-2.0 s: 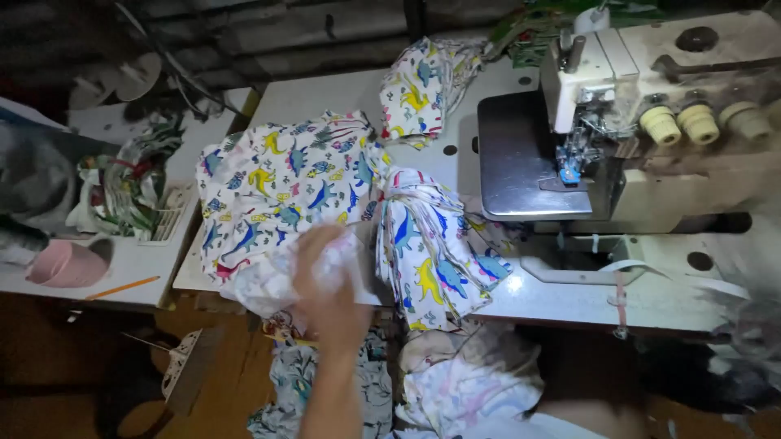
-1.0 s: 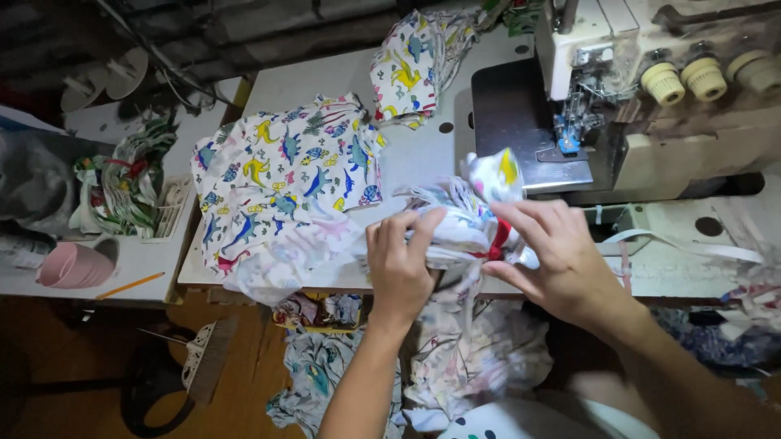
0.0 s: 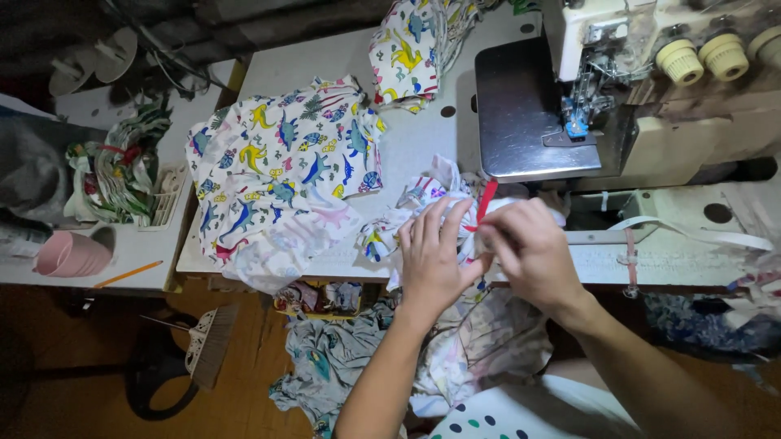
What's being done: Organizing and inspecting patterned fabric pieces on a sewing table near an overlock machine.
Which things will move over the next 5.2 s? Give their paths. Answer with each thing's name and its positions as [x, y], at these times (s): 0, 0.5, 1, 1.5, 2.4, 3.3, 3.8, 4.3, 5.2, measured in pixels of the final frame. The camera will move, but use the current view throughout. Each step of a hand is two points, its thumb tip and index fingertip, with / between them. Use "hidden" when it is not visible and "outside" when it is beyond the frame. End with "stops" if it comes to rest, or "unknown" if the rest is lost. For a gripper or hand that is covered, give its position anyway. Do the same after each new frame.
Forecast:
bundle of dinosaur-print fabric strips: [445, 213] [468, 234] [465, 221] [481, 264] [614, 360] [614, 354] stops
red fabric tie: [486, 205] [488, 254] [567, 249] [656, 170] [589, 225] [589, 225] [589, 225] hidden hidden
narrow dinosaur-print fabric strip: hidden hidden hidden hidden hidden hidden [633, 339] [640, 334] [556, 243]
left hand: [489, 253]/[469, 200] [498, 261]/[451, 218] [490, 246]/[452, 216] [464, 288]/[478, 262] [582, 364]/[580, 343] [546, 332]/[552, 317] [581, 316]/[591, 297] [592, 324]/[598, 324] [424, 255]/[421, 262]
right hand: [485, 226]/[481, 224] [543, 225]/[543, 209] [603, 251]/[591, 246] [639, 285]/[679, 186] [642, 372]/[652, 341] [686, 396]/[679, 376] [683, 368]/[684, 356] [685, 351]/[668, 337] [698, 209]/[685, 217]

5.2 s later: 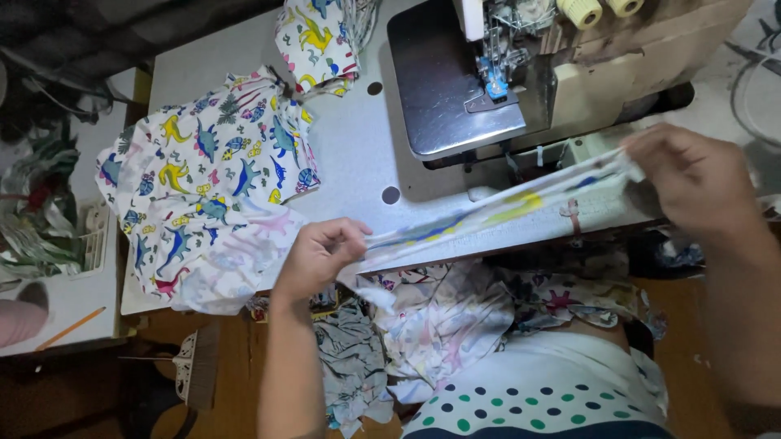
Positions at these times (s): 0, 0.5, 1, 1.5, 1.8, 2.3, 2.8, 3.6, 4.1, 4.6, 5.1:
narrow dinosaur-print fabric strip: [500, 207] [525, 191] [531, 194] [500, 205] [508, 204] [509, 234] [505, 225] [469, 128] [473, 97] [583, 168] [576, 179]
inside-out dinosaur-print garment: [442, 323] [442, 323] [442, 323] [442, 323] [442, 323] [442, 323] [442, 323] [442, 323] [442, 323] [442, 323] [435, 339]
left hand: [366, 248]/[367, 255] [348, 231]/[347, 215] [396, 259]/[392, 259] [463, 222]/[472, 218] [475, 209]/[488, 206] [479, 219]/[510, 205] [496, 218]/[498, 205] [511, 150]/[497, 118] [482, 163]/[461, 95] [541, 313]/[557, 298] [379, 332]/[380, 329]
right hand: [635, 144]/[624, 155] [645, 161]/[627, 127] [662, 131]/[646, 139] [542, 189]/[527, 189] [551, 160]/[538, 201] [527, 232]/[517, 199] [525, 240]/[520, 171] [530, 111]/[547, 89] [521, 103]/[544, 101] [595, 134]/[586, 136] [587, 203]/[572, 195]

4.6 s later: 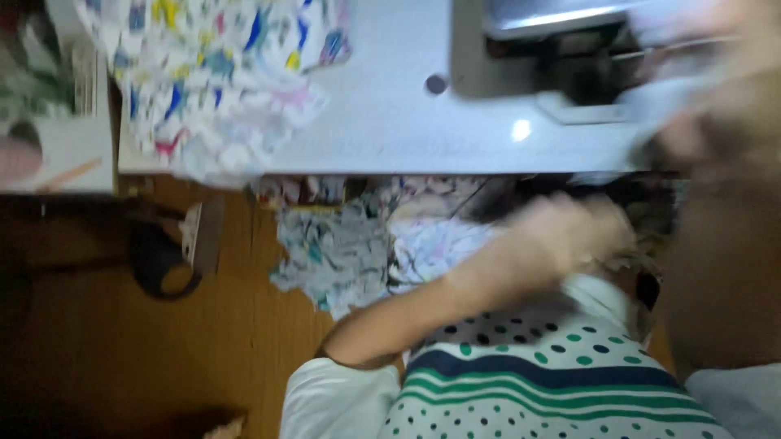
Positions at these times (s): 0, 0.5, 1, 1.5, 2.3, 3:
narrow dinosaur-print fabric strip: [671, 91] [660, 103] [501, 200] hidden hidden [651, 156]
inside-out dinosaur-print garment: [439, 244] [451, 251] [448, 245] [450, 263] [528, 150] [528, 64]
left hand: [579, 246]/[606, 234] [389, 235]/[391, 232] [416, 200]/[413, 190] [428, 254]/[422, 246] [467, 155]/[479, 164] outside
right hand: [708, 48]/[694, 49] [662, 136]/[647, 123] [482, 217]/[454, 186] [485, 245]/[478, 229] [498, 213]/[490, 180] [625, 98]/[626, 73]

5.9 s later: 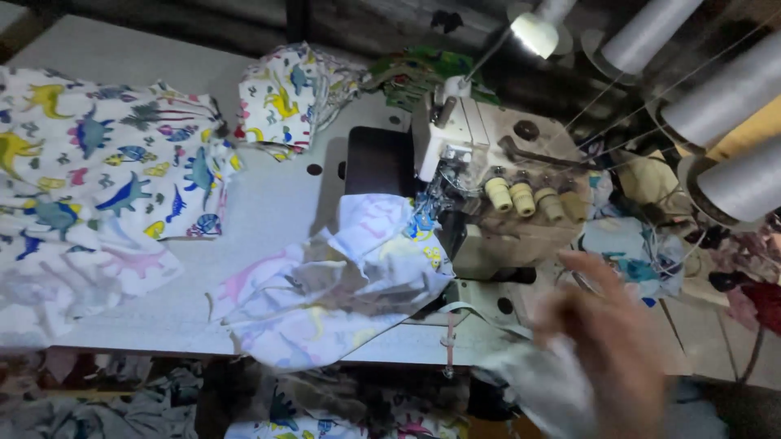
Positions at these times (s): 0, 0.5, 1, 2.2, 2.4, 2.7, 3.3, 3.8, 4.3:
narrow dinosaur-print fabric strip: [537, 376] [455, 312] [427, 313] [433, 338] [429, 268] [426, 289] [419, 258] [440, 302] [436, 282]
right hand: [590, 321]/[589, 274] [478, 312]/[501, 277] [466, 317]/[455, 313] [466, 347]/[462, 355] [460, 257]/[458, 272] [454, 278]/[464, 300] [444, 258]/[449, 252] [487, 329]/[473, 319] [462, 320]/[465, 294]

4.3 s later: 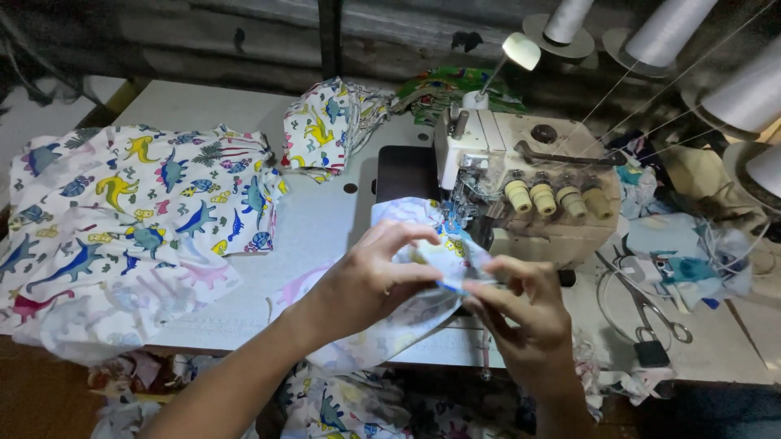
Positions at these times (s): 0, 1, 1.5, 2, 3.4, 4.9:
narrow dinosaur-print fabric strip: [445, 271] [442, 274] [443, 287] [462, 262] hidden hidden
inside-out dinosaur-print garment: [384, 293] [393, 280] [403, 286] [403, 271] [392, 256] [414, 220]
left hand: [430, 283]/[440, 272] [430, 313]/[427, 306] [420, 338]/[405, 323] [440, 301]/[440, 297] [367, 189]/[368, 199] [389, 260]/[409, 217]
right hand: [472, 305]/[472, 281] [443, 320]/[434, 303] [465, 308]/[459, 295] [482, 308]/[472, 295] [470, 280]/[446, 271] [465, 274]/[457, 260]

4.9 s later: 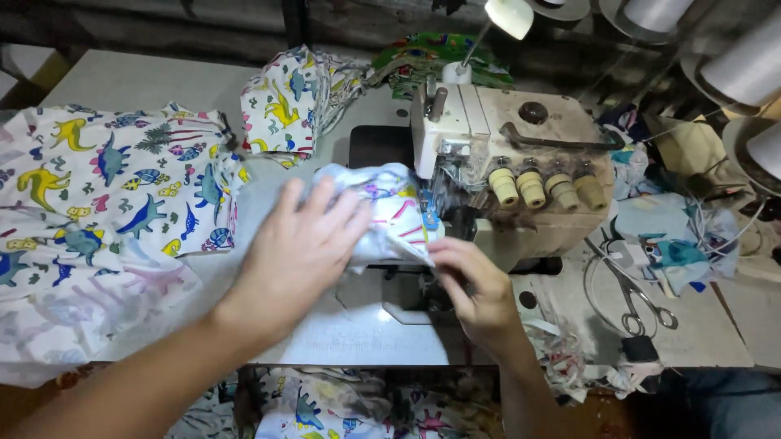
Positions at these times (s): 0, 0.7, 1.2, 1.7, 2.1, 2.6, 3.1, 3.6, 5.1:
inside-out dinosaur-print garment: [378, 217] [376, 227] [368, 227] [413, 290] outside outside outside hidden hidden
flat dinosaur-print fabric panel: [110, 226] [110, 226] [110, 226] [110, 226] [110, 226] [72, 261] [379, 387] [277, 312] [346, 273]
crumpled dinosaur-print garment: [320, 409] [320, 409] [320, 409] [320, 409] [320, 409] [320, 409] [320, 409] [320, 409] outside
left hand: [351, 262]/[372, 213] [410, 295]/[379, 249] [409, 258]/[395, 250] [432, 360]/[440, 339] [96, 435]/[94, 413] [146, 287]/[155, 292] [263, 333]/[350, 303] [46, 309]/[96, 241] outside
right hand: [437, 275]/[427, 260] [437, 272]/[423, 253] [438, 272]/[428, 251] [478, 282]/[469, 280] [494, 339]/[480, 341] [470, 361]/[455, 362] [446, 433]/[438, 416] [431, 338]/[422, 331] [364, 430]/[363, 421]

